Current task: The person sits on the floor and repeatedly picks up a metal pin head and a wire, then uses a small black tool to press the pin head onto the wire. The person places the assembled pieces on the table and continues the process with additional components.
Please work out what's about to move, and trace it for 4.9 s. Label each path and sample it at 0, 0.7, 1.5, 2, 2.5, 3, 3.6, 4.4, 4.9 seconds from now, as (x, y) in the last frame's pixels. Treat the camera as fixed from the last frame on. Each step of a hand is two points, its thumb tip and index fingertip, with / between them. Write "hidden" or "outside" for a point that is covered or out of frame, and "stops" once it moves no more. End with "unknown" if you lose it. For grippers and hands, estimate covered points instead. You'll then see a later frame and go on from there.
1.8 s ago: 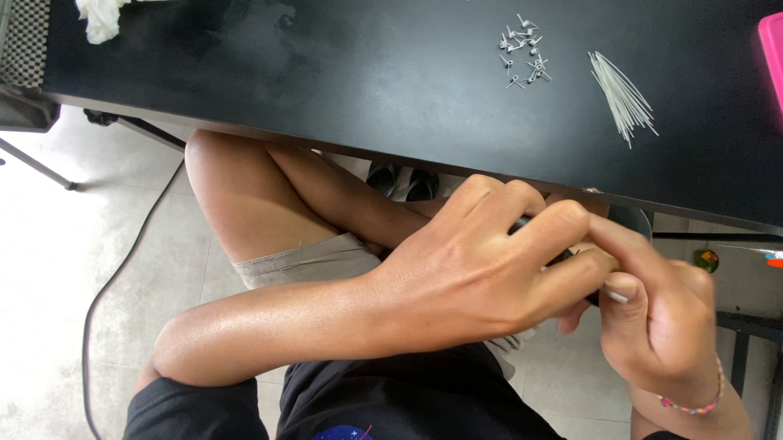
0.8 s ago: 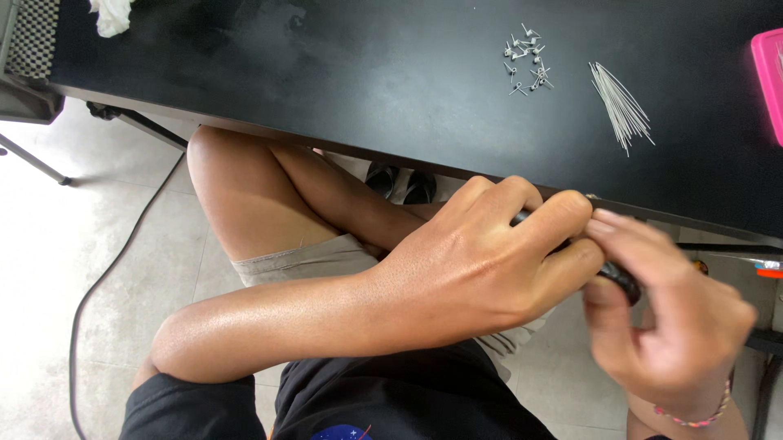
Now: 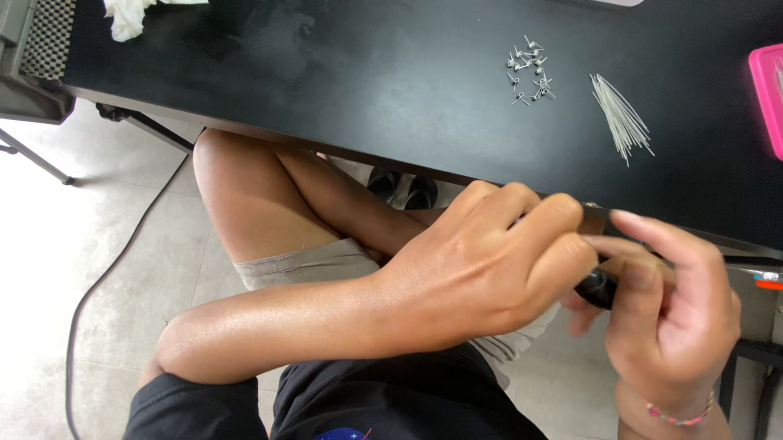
black coiling tool with metal rod: (516, 221) (522, 226) (518, 219) (521, 242) (505, 211) (543, 179) (591, 137) (592, 323) (571, 297)
black cylindrical winding cap: (596, 288) (604, 295) (595, 285) (622, 286) (663, 223) (651, 144) (665, 240) hidden hidden
thin metal wire: hidden hidden hidden hidden hidden hidden (616, 195) (613, 328) (597, 321)
left hand: (555, 228)/(548, 260) (552, 228)/(551, 266) (547, 220)/(546, 254) (609, 305)/(630, 294) (539, 228)/(525, 199) (546, 78)/(506, 37) (593, 182)/(599, 184) (583, 299)/(575, 290) (590, 326)/(633, 315)
right hand: (643, 254)/(627, 220) (642, 263)/(569, 223) (632, 262)/(602, 222) (660, 233)/(557, 212) (677, 226)/(702, 208) (637, 122)/(635, 131) (643, 208)/(635, 212) (649, 346)/(646, 330) (637, 349)/(635, 331)

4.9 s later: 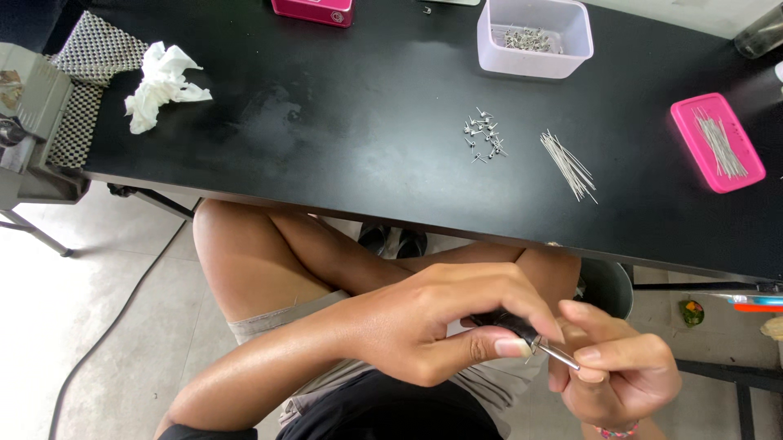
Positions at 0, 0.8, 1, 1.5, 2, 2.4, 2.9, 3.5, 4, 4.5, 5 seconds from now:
black coiling tool with metal rod: (504, 324) (504, 297) (504, 297) (504, 297) (467, 258) (497, 277) (495, 273) (477, 266) (472, 262) (470, 257) (473, 266)
black cylindrical winding cap: hidden (569, 309) (569, 310) (554, 312) (549, 301) (561, 303) (555, 300) (555, 320) (547, 311) (555, 316) (546, 323)
thin metal wire: (542, 347) (540, 264) (540, 263) hidden hidden hidden hidden hidden hidden hidden hidden
left hand: (516, 346)/(554, 335) (523, 313)/(532, 292) (519, 310)/(532, 293) (513, 292)/(513, 302) (492, 257)/(499, 278) (519, 288)/(520, 288) (500, 273)/(505, 283) (530, 282)/(510, 289) (498, 262)/(495, 290) (501, 265)/(500, 288) (525, 283)/(507, 295)
right hand: (588, 372)/(587, 357) (585, 315)/(581, 307) (576, 321)/(585, 307) (564, 271)/(590, 319) (579, 307)/(534, 269) (556, 310)/(569, 292) (552, 315)/(556, 283) (576, 279)/(548, 265) (574, 314)/(533, 254) (587, 276)/(565, 255) (561, 294)/(526, 252)

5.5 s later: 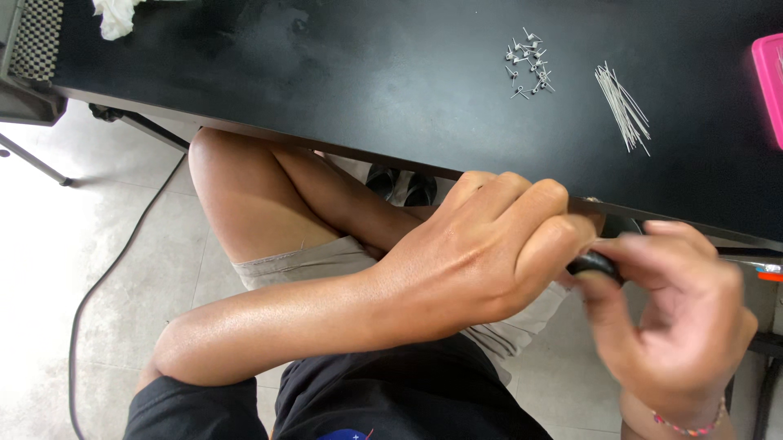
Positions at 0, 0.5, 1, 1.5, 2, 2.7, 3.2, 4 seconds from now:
black coiling tool with metal rod: (521, 223) (521, 222) (538, 229) (519, 217) (502, 234) (509, 162) (506, 83) (608, 284)
black cylindrical winding cap: (595, 265) (615, 288) (594, 269) (595, 289) (615, 286) (662, 172) (656, 135) (648, 305)
left hand: (557, 227)/(563, 233) (549, 222)/(544, 263) (542, 223)/(536, 246) (575, 228)/(551, 253) (600, 306)/(613, 280) (512, 182)/(513, 147) (524, 95)/(495, 72) (591, 262)/(581, 254)
right hand: (581, 268)/(607, 245) (587, 268)/(601, 229) (574, 277)/(601, 257) (631, 252)/(595, 221) (647, 228)/(548, 217) (643, 156)/(623, 136) (649, 107)/(649, 114) (692, 302)/(680, 289)

